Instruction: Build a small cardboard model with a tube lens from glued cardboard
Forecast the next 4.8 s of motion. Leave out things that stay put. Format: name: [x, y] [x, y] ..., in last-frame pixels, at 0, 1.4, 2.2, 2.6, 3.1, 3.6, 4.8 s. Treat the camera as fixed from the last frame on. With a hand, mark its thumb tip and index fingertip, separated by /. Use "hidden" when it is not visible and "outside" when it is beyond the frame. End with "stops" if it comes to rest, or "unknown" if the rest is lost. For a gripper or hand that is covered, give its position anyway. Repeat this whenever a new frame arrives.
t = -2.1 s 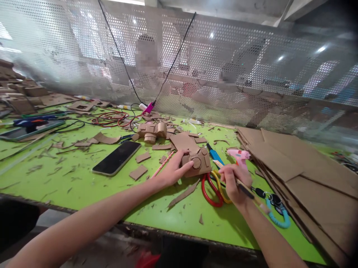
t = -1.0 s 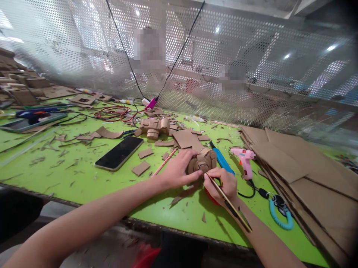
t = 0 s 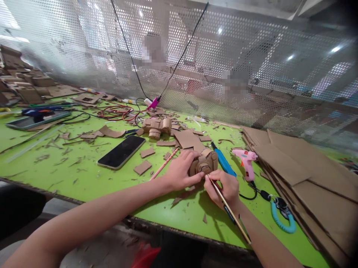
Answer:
small cardboard camera model with round lens: [204, 165] [202, 161] [202, 161] [202, 161] [203, 162] [203, 162] [203, 157]
slim gold craft knife: [228, 208] [235, 205] [229, 198] [229, 199] [222, 204] [224, 203] [238, 190]
left hand: [203, 174]/[202, 157] [201, 166]/[200, 152] [203, 169]/[201, 153] [203, 169]/[201, 153] [203, 170]/[202, 154] [202, 171]/[203, 156] [202, 164]/[198, 148]
right hand: [208, 178]/[209, 182] [213, 175]/[213, 176] [209, 177]/[210, 178] [209, 177]/[209, 177] [209, 178]/[208, 185] [209, 177]/[207, 184] [216, 169]/[217, 169]

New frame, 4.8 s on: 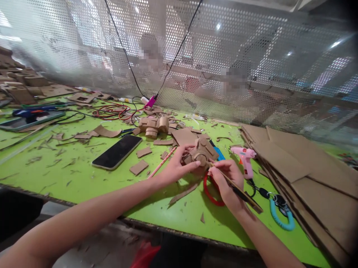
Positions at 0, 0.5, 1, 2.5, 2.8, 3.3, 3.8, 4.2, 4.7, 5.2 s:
small cardboard camera model with round lens: [201, 156] [199, 165] [199, 155] [194, 158] stops
slim gold craft knife: [235, 188] [237, 189] [231, 196] [223, 200] [224, 200] [224, 201] [224, 207] [227, 204] [226, 207] [224, 205]
left hand: [199, 163]/[195, 146] [200, 168]/[199, 154] [198, 166]/[194, 149] [201, 162]/[198, 153] stops
right hand: [213, 168]/[215, 167] [211, 173]/[213, 175] [206, 178]/[207, 180] [204, 175]/[206, 175] [204, 175]/[206, 177] [205, 176]/[206, 177] [205, 177]/[204, 180] stops

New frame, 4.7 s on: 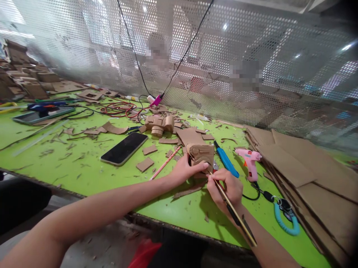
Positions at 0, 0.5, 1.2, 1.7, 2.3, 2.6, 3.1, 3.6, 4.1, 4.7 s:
slim gold craft knife: [232, 208] [230, 206] [230, 207] [243, 204] [229, 207] [235, 199] [235, 188] [235, 184] [234, 204] [230, 202]
right hand: [211, 179]/[212, 182] [210, 178]/[210, 181] [211, 178]/[211, 181] [215, 178]/[218, 179] [211, 178]/[208, 182] [211, 176]/[211, 178] [210, 173]/[212, 175] [211, 171]/[214, 174] [212, 179]/[211, 180] [210, 177]/[208, 182]

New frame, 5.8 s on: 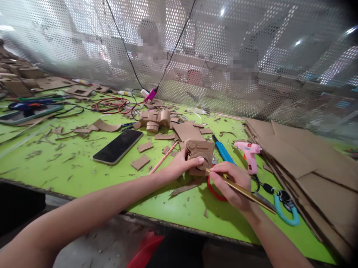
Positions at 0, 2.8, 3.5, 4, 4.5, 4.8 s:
small cardboard camera model with round lens: [199, 156] [189, 165] [213, 142] [214, 142] [198, 146] [207, 153]
slim gold craft knife: [240, 191] hidden [226, 188] stops
left hand: [205, 159]/[202, 151] [190, 148]/[192, 156] [197, 143]/[195, 147] [202, 162]/[200, 141] [181, 141]/[201, 151] [191, 142]/[207, 159]
right hand: [212, 173]/[211, 174] [203, 176]/[204, 158] [223, 155]/[226, 145] [223, 156]/[228, 143] [210, 171]/[239, 145] [216, 169]/[227, 146]

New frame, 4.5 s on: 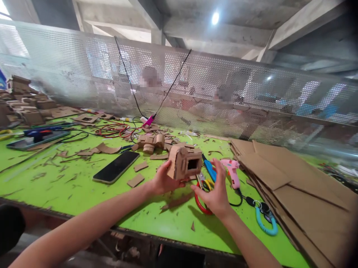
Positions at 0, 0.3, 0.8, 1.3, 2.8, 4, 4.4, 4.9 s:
small cardboard camera model with round lens: [185, 163] [193, 168] [194, 168] [194, 170] [196, 178] [194, 171] [197, 168] [199, 160]
left hand: [171, 159]/[189, 167] [180, 159]/[194, 174] [187, 168]/[188, 162] [188, 177]/[186, 159] [186, 186]/[188, 171] [181, 165]/[185, 160] [186, 172]/[187, 166] [187, 172]/[184, 154]
right hand: [195, 183]/[213, 159] [201, 182]/[207, 161] [204, 181]/[204, 161] [205, 182]/[205, 162] [203, 187]/[204, 165] [200, 179]/[203, 164] [203, 175]/[208, 162] [204, 173]/[214, 160]

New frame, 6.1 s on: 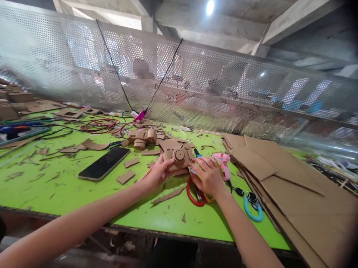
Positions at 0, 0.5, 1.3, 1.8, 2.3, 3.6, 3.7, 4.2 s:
small cardboard camera model with round lens: [179, 159] [189, 147] [196, 138] stops
flat rectangular cardboard offcut: [169, 144] [169, 144] [169, 144] [176, 158] [173, 148] [182, 141] [182, 140] [181, 145]
right hand: [194, 174]/[188, 166] [194, 172]/[190, 166] [193, 175]/[189, 171] [246, 167]/[255, 158] [247, 169]/[253, 167] [243, 169]/[252, 169] stops

